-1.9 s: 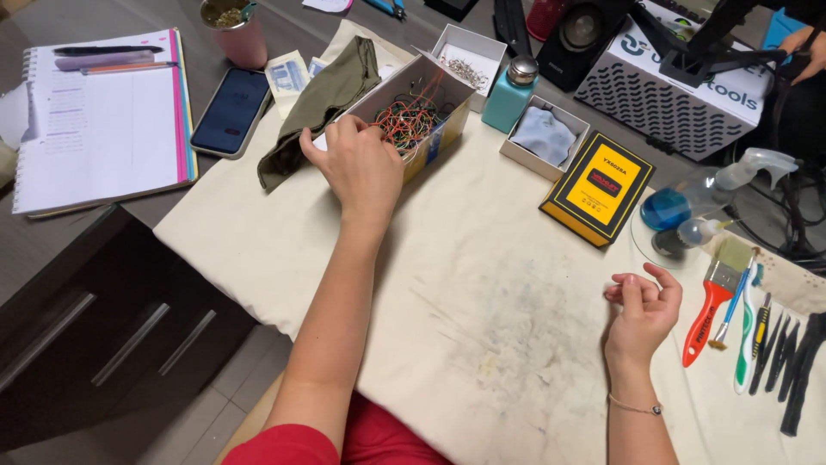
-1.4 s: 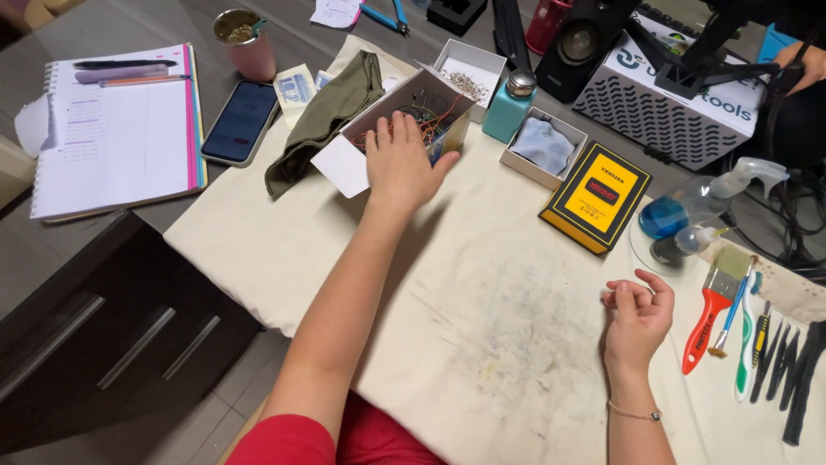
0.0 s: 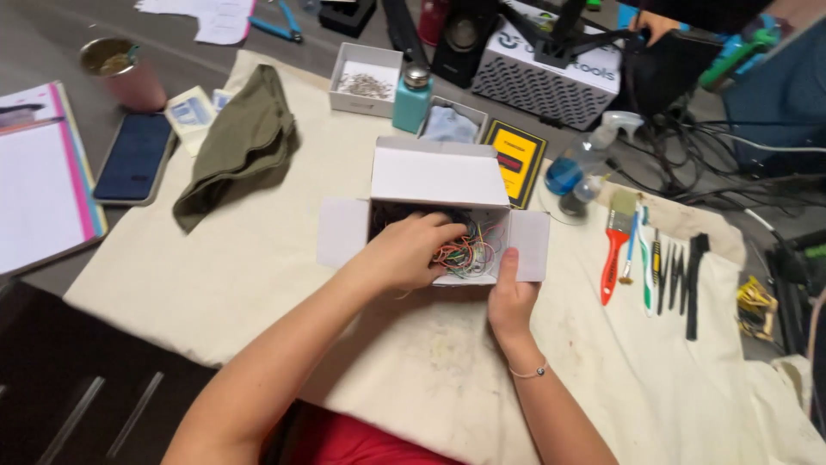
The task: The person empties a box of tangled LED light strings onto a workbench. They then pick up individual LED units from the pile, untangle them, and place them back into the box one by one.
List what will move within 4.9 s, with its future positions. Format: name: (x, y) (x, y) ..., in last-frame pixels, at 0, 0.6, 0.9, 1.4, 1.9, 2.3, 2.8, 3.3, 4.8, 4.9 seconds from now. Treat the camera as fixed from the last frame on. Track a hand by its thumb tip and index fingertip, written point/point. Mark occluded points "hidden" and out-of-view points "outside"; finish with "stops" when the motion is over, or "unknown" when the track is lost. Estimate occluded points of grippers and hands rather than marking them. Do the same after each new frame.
white cardboard box with flaps: (436, 222) (535, 244) (581, 253) (591, 242) (688, 257) (686, 260) (655, 252) (669, 254) (715, 266) (718, 268)
tangled bundle of multicolored wires: (458, 248) (548, 267) (587, 218) (473, 253) (491, 270) (529, 280) stops
bunch of red and black wires: hidden hidden (661, 265) (661, 265) (661, 265) (661, 265) (628, 272) (555, 228) hidden hidden
thin dark red wire: hidden hidden hidden hidden hidden hidden hidden hidden (632, 328) (590, 315)
left hand: (441, 274)/(462, 232) (517, 258)/(527, 254) (570, 230)/(563, 216) (454, 252)/(451, 257) (490, 373)/(512, 284) (609, 281)/(621, 271) (594, 251)/(597, 250) (544, 212)/(549, 213) (604, 316)/(611, 315) (565, 306)/(572, 305)
right hand: (512, 252)/(522, 238) (594, 291)/(618, 276) (615, 294)/(647, 284) (652, 304)/(668, 299) (754, 349)/(784, 351) (731, 358)/(763, 362) (690, 343)/(733, 347) (709, 351)/(748, 347) (739, 359)/(799, 371) (743, 362)/(805, 379)

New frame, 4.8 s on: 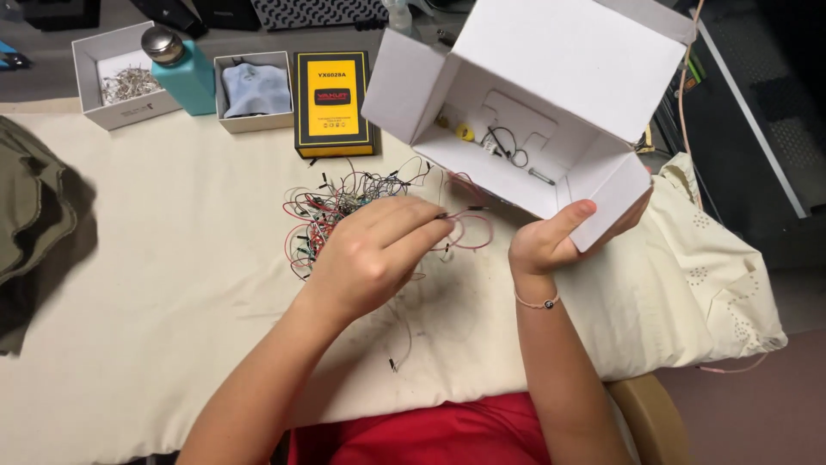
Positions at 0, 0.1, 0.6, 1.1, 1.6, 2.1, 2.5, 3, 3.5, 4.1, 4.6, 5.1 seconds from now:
white cardboard box with flaps: (523, 123) (528, 124) (483, 142) (230, 175) (109, 173) (87, 182) stops
thin dark red wire: (471, 230) (439, 231) (452, 237) (452, 237) (456, 233) (459, 230) (475, 166) (393, 146) (356, 109) (375, 168) (386, 178) (355, 158)
left hand: (437, 232)/(449, 225) (409, 236)/(419, 230) (384, 203)/(312, 144) (263, 195)/(211, 137) (234, 212)/(115, 254) (222, 229)/(167, 261) (428, 224)/(402, 172) (395, 178)/(407, 180) (336, 148)/(360, 150) (376, 197)/(390, 200) (379, 180)/(389, 175) (354, 165)/(376, 154)
right hand: (594, 201)/(645, 187) (600, 201)/(654, 192) (611, 210)/(661, 213) (453, 246)/(491, 144) (391, 261)/(383, 224) (471, 221)/(471, 217) (491, 172)/(498, 170) (421, 126)/(428, 127) (387, 158)/(383, 111) (398, 147)/(385, 143) (399, 189)/(399, 190) (383, 182)/(376, 189)

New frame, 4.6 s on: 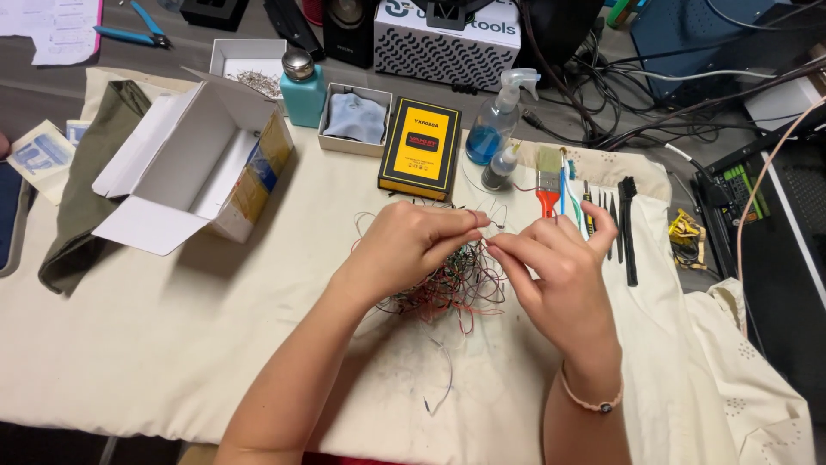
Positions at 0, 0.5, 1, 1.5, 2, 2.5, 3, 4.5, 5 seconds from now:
thin dark red wire: (488, 232) (462, 207) (478, 258) (474, 266) (463, 259) (481, 245) (479, 242) (477, 217) (472, 218)
left hand: (478, 233)/(486, 230) (465, 214)/(484, 210) (474, 278)/(478, 292) (474, 290)/(477, 287) (467, 282)/(462, 278) (475, 251)/(481, 235) (472, 242)/(476, 235) (457, 209)/(462, 208) (462, 209)/(464, 203)
right hand: (492, 245)/(492, 246) (471, 233)/(462, 237) (487, 252)/(479, 252) (474, 263)/(469, 262) (476, 255)/(469, 262) (493, 241)/(489, 245) (483, 248)/(478, 239) (515, 232)/(517, 232) (480, 225)/(487, 225)

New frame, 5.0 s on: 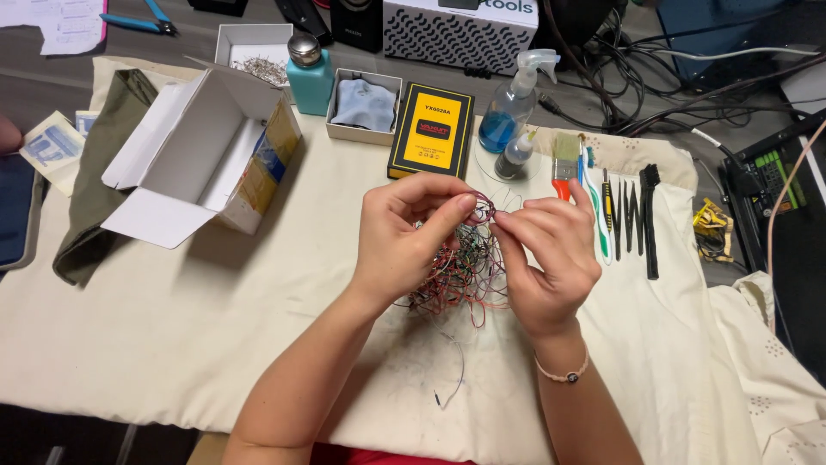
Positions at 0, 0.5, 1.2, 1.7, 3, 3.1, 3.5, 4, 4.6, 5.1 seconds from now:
thin dark red wire: (483, 209) (504, 213) (499, 208) (489, 203) (193, 139) (200, 150) (225, 191) stops
thin bright red wire: hidden hidden hidden hidden hidden hidden hidden (466, 199) (443, 184) (370, 167)
left hand: (472, 200)/(474, 194) (491, 217)/(494, 214) (484, 211)/(483, 214) (475, 195)/(477, 192) (189, 142)/(203, 137) (203, 180)/(214, 182) (409, 209)/(421, 162) (430, 177)/(445, 173) (325, 137)/(340, 195) (234, 138)/(276, 119)
right hand: (491, 216)/(498, 217) (515, 212)/(514, 198) (497, 223)/(511, 196) (516, 221)/(515, 214) (520, 211)/(517, 197) (507, 215)/(505, 198) (449, 243)/(454, 234) (558, 210)/(533, 224) (527, 217)/(519, 238) (506, 234)/(497, 242)

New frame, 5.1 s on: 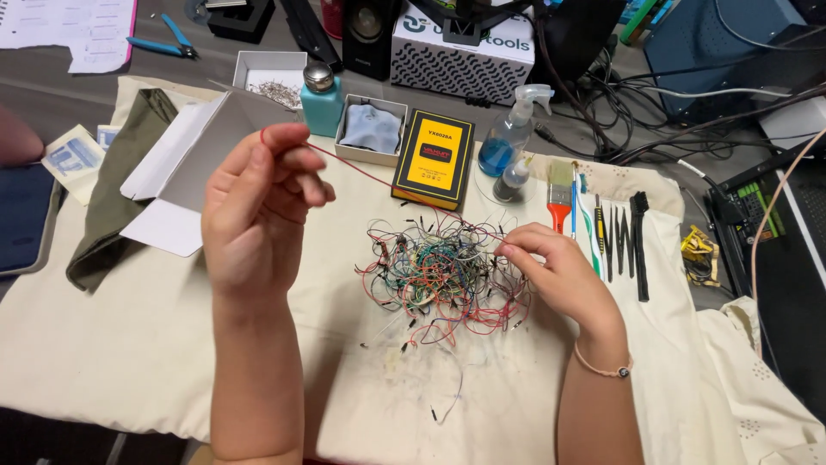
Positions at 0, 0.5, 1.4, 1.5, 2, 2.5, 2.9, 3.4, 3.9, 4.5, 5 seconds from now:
thin bright red wire: (381, 181) (527, 233) (429, 221) (447, 232) (552, 310) (466, 219) (494, 235) (522, 268) (501, 287) (504, 254) (498, 238)
left hand: (263, 148)/(300, 133) (425, 199)/(438, 175) (364, 164)/(395, 143) (388, 176)/(419, 162) (508, 285)/(487, 297) (464, 233)/(491, 221) (482, 231)/(486, 230) (509, 278)/(511, 299) (493, 302)/(504, 301) (502, 263)/(503, 245) (487, 244)/(494, 233)
right hand: (504, 249)/(496, 256) (661, 307)/(648, 297) (518, 313)/(515, 304) (508, 362)/(515, 363) (622, 338)/(615, 332) (496, 247)/(484, 248) (523, 278)/(515, 275) (547, 251)/(538, 240) (506, 288)/(505, 282) (509, 255)/(513, 250) (508, 243)/(518, 217)

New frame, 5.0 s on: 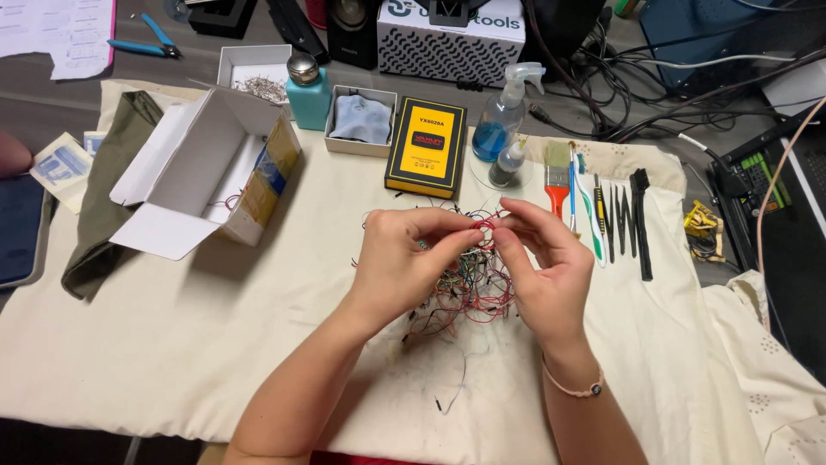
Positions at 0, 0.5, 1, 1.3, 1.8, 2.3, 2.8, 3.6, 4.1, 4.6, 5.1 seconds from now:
thin bright red wire: (485, 226) (485, 224) (491, 225) (488, 223) (484, 217) (488, 210) (481, 208) (485, 208) (485, 218) stops
left hand: (474, 233)/(480, 222) (474, 230)/(482, 220) (478, 242)/(481, 235) (485, 236)/(490, 230) (482, 228)/(492, 213) (489, 223)/(492, 211) (483, 223)/(479, 204) (483, 215)/(484, 207) (476, 221)/(480, 215) stops
right hand: (496, 230)/(505, 203) (488, 235)/(501, 207) (503, 230)/(511, 214) (498, 221)/(514, 217) (496, 224)/(510, 197) (492, 225)/(510, 186) (489, 222)/(499, 213) (490, 226)/(496, 205) (489, 224)/(495, 211) (496, 224)/(510, 207) (490, 247)/(505, 210)

